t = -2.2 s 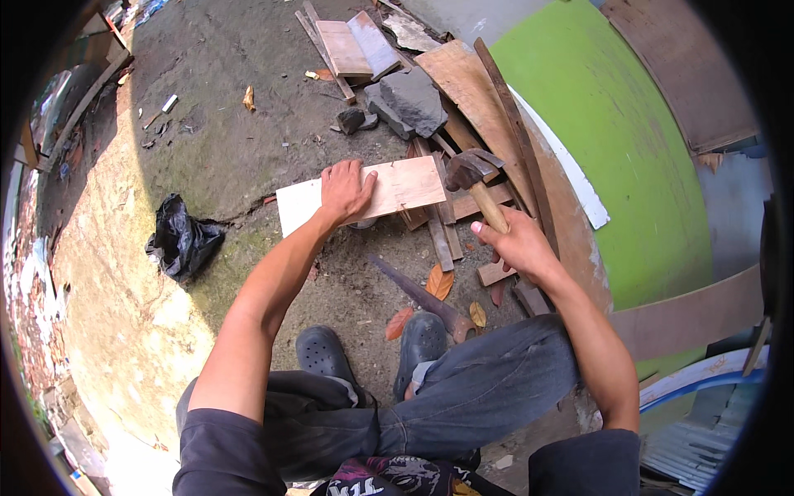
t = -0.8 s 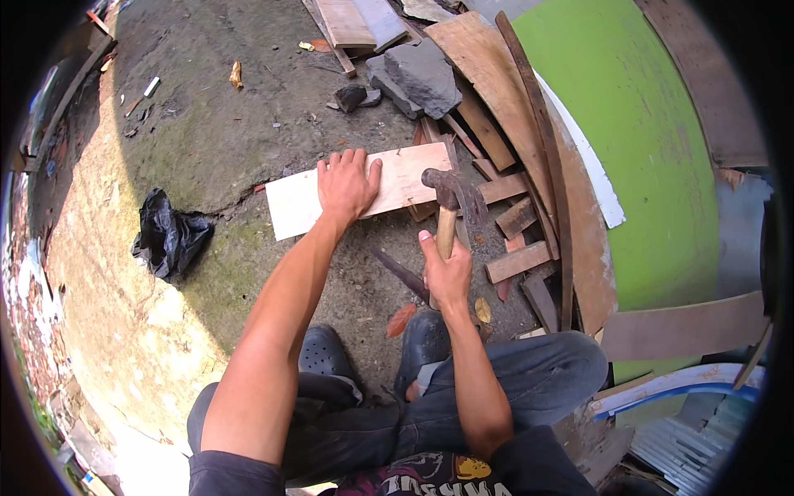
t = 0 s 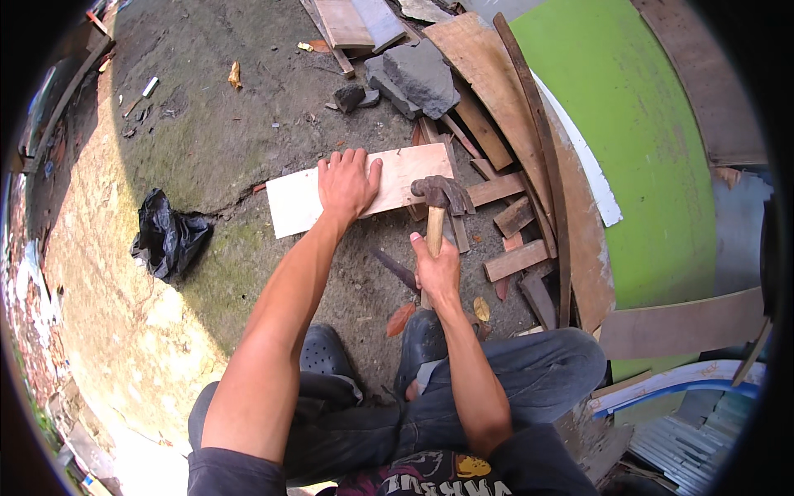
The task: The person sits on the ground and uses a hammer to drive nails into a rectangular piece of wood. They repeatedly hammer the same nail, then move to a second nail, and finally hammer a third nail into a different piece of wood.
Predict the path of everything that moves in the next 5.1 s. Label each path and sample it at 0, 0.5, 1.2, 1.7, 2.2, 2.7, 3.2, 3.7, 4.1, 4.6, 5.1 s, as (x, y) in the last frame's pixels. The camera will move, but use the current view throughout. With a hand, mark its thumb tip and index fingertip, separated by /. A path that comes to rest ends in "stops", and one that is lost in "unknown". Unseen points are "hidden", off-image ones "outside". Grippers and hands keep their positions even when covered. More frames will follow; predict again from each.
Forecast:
claw hammer with wooden handle: (435, 221) (445, 223) (453, 153) (447, 154) (423, 178) (535, 216) (528, 239) (505, 266) (490, 292) (500, 279) (485, 264)
pale rectangular wooden plank: (361, 188) (363, 188) (363, 187) (365, 188) (367, 185) (369, 184) (354, 147) (352, 180) (339, 192) (354, 174) (361, 188)
small metal nail: hidden hidden hidden hidden hidden hidden hidden hidden hidden (329, 127) (342, 141)
left hand: (378, 163)/(362, 160) (381, 163)/(365, 158) (380, 164)/(367, 159) (376, 161)/(370, 163) (380, 160)/(373, 160) (381, 219)/(387, 153) (368, 160)/(368, 135) (343, 155)/(347, 158) (332, 165)/(313, 167) (351, 150)/(323, 146) (352, 158)/(325, 145)
right hand: (417, 238)/(418, 256) (422, 236)/(428, 249) (424, 175)/(429, 181) (422, 175)/(427, 186) (412, 200)/(423, 210) (536, 254)/(548, 244) (534, 275)/(548, 258) (524, 299)/(539, 292) (515, 316)/(527, 300) (517, 311)/(533, 297) (509, 301)/(515, 282)

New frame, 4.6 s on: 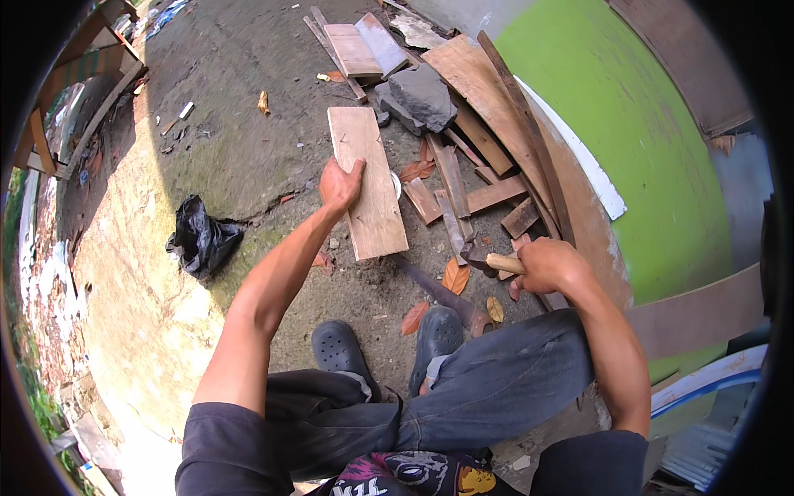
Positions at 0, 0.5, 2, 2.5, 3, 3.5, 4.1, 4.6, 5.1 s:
claw hammer with wooden handle: (499, 262) (483, 248) (403, 151) (403, 148) (396, 154) (397, 157) (385, 155) stops
pale rectangular wooden plank: (367, 182) (374, 193) (384, 195) (386, 193) (385, 192) (389, 193) (384, 199) (388, 204) (388, 206)
small metal nail: (344, 143) (355, 153) (363, 153) (364, 150) (362, 151) hidden hidden hidden hidden
left hand: (363, 161)/(340, 160) (364, 167)/(341, 158) (384, 171)/(352, 165) (384, 168)/(354, 169) (383, 169)/(351, 169) (387, 168)/(357, 172) (371, 178)/(341, 181) (376, 125)/(356, 124) (382, 119)/(360, 137)
right hand: (518, 291)/(534, 278) (508, 280)/(514, 264) (402, 137)/(413, 143) (401, 125)/(414, 132) (404, 140)/(414, 141) (397, 135)/(412, 139) (385, 96)/(388, 124) (380, 109)/(381, 132) (394, 117)/(392, 138)

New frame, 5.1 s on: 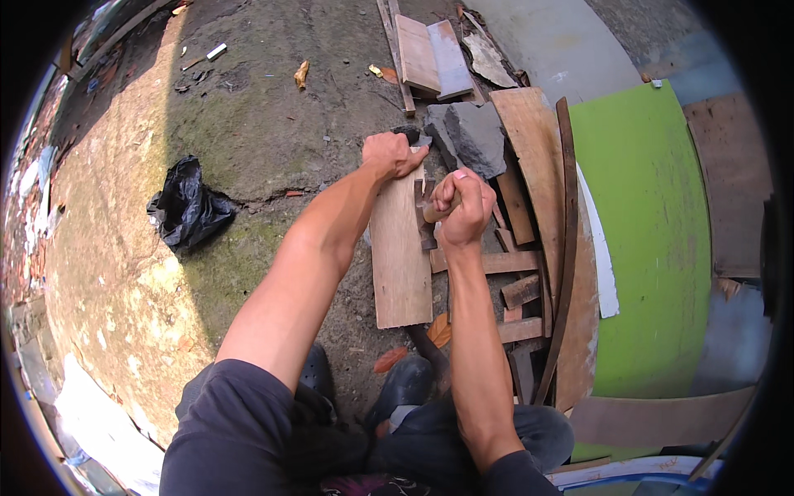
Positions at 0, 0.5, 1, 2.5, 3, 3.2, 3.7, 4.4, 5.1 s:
claw hammer with wooden handle: (433, 212) (444, 252) (551, 278) (579, 299) (544, 316) (528, 308) (523, 307) (485, 292) (405, 196)
small metal nail: hidden (433, 220) (499, 221) hidden (287, 141) (297, 144) (322, 150) hidden hidden
left hand: (429, 149)/(396, 156) (433, 150)/(402, 155) (497, 178)/(491, 204) (467, 130)/(466, 128) (284, 147)/(282, 144) (276, 170)/(274, 169) (318, 154)/(314, 151) (365, 194)/(359, 185) (371, 207)/(378, 195)
right hand: (460, 173)/(448, 196) (509, 265)/(490, 281) (673, 290)/(646, 316) (639, 278)/(612, 316) (612, 276)/(584, 323) (607, 270)/(577, 320) (601, 273)/(571, 323) (569, 202)/(541, 257) (429, 84)/(417, 132)

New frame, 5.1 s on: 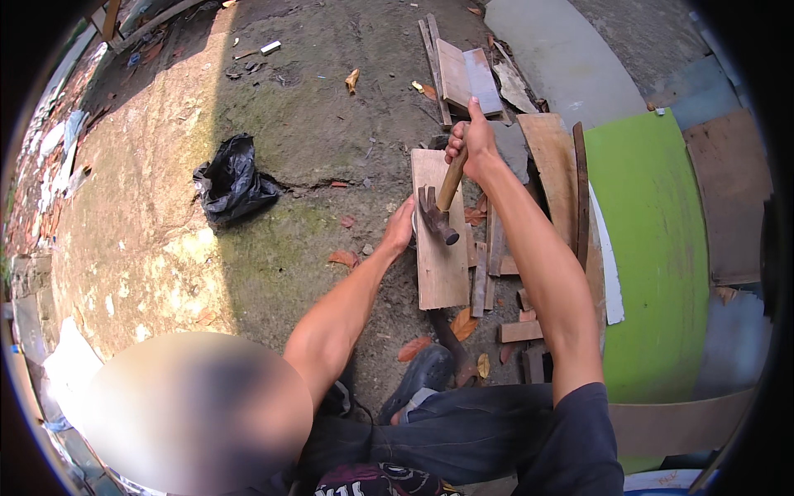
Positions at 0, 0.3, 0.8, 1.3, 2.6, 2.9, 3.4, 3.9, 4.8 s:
claw hammer with wooden handle: (449, 187) (445, 181) (445, 193) (446, 197) (431, 201) (431, 203) (473, 237) (594, 245) (577, 293)
small metal nail: hidden hidden hidden hidden hidden hidden (435, 212) (540, 210) (373, 143)
left hand: (411, 200)/(415, 193) (423, 222)/(409, 204) (416, 229)/(396, 235) (413, 240)/(420, 261) (426, 152)/(397, 167) (426, 149)/(397, 167) (424, 151)/(396, 161) (535, 203)/(532, 214) (383, 146)/(365, 141)
right hand: (476, 97)/(464, 134) (475, 90)/(460, 127) (486, 126)/(468, 161) (467, 153)/(459, 173) (442, 176)/(439, 199) (448, 189)/(444, 210) (548, 222)/(535, 241) (695, 234)/(679, 261) (653, 266)/(636, 295)

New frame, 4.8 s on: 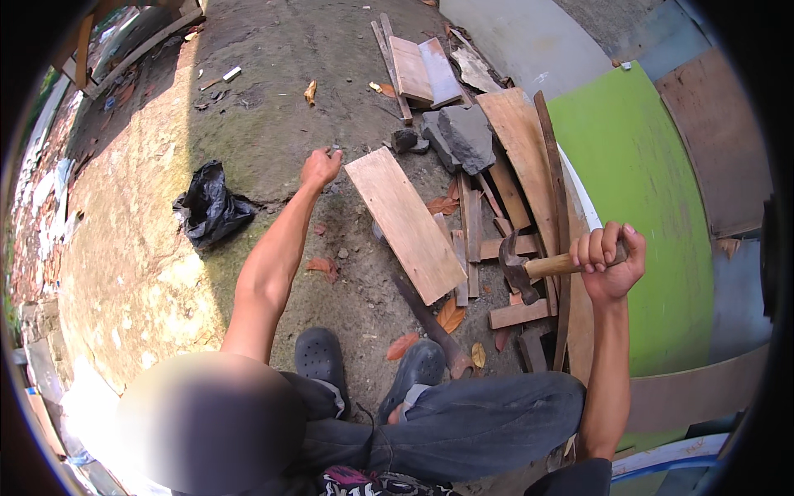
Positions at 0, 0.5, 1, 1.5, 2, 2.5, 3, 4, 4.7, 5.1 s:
claw hammer with wooden handle: (546, 267) (552, 268) (530, 227) (515, 219) (512, 227) (454, 222) (429, 176) (417, 192) (408, 190) (411, 197)
pale rectangular wooden plank: (404, 224) (403, 224) (385, 198) (378, 223) (385, 227) (393, 235) (395, 235) (401, 238) (395, 238) (394, 238)
left hand: (342, 151)/(327, 149) (359, 156)/(333, 174) (308, 221)/(316, 246) (335, 281)/(353, 286) (368, 220)/(337, 221) (387, 240)/(365, 237) (391, 242)/(371, 237) (388, 236)/(375, 246) (413, 155)/(380, 168) (422, 156)/(390, 164)
right hand: (629, 224)/(614, 259) (626, 216)/(611, 252) (592, 157)/(579, 189) (563, 148)/(554, 175) (556, 154)/(547, 183) (478, 144)/(477, 173) (453, 101)/(449, 122) (440, 148)/(435, 167) (433, 150)/(429, 169) (444, 168)/(435, 184)

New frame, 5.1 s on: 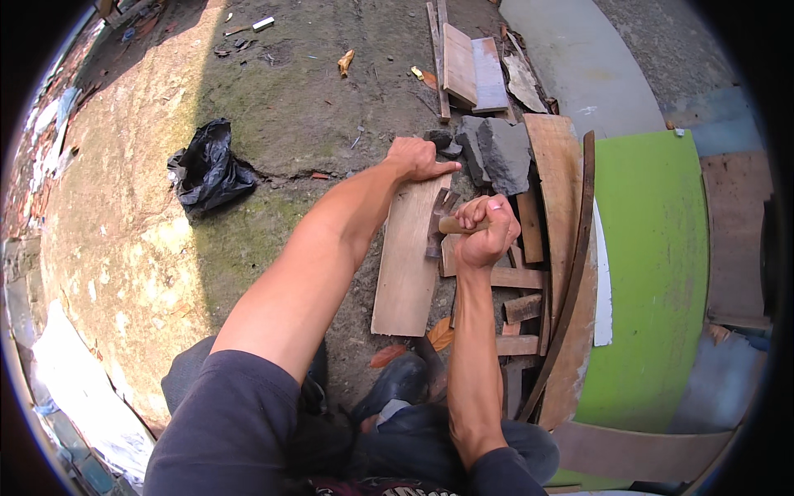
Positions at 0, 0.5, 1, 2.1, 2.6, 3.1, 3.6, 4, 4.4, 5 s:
claw hammer with wooden handle: (449, 224) (442, 246) (354, 290) (373, 257) (376, 267) (376, 266) (377, 254) (372, 240) stops
pale rectangular wooden plank: (409, 250) (404, 256) (338, 288) (356, 288) (355, 288) (352, 295) stops
small brown wood block: (449, 258) (449, 258) (449, 258) (449, 258) (449, 258) (449, 258) (449, 258) (437, 268) (383, 295) (368, 289)
left hand: (460, 169)/(421, 166) (444, 163)/(398, 165) (340, 201)/(309, 216) (349, 227)/(353, 207) (351, 225)/(347, 212) (361, 257)/(376, 225) (389, 248)/(382, 235) (388, 215)/(377, 215) (392, 206)/(382, 211) (394, 219)/(379, 217)
right hand: (493, 204)/(478, 218) (497, 229)/(483, 249) (371, 258)/(372, 279) (392, 216)/(392, 238) (387, 249)/(386, 268) (390, 237)/(387, 254) (444, 264)/(470, 258) (441, 288)/(460, 269) (406, 304)/(399, 279) (397, 284)/(401, 256)

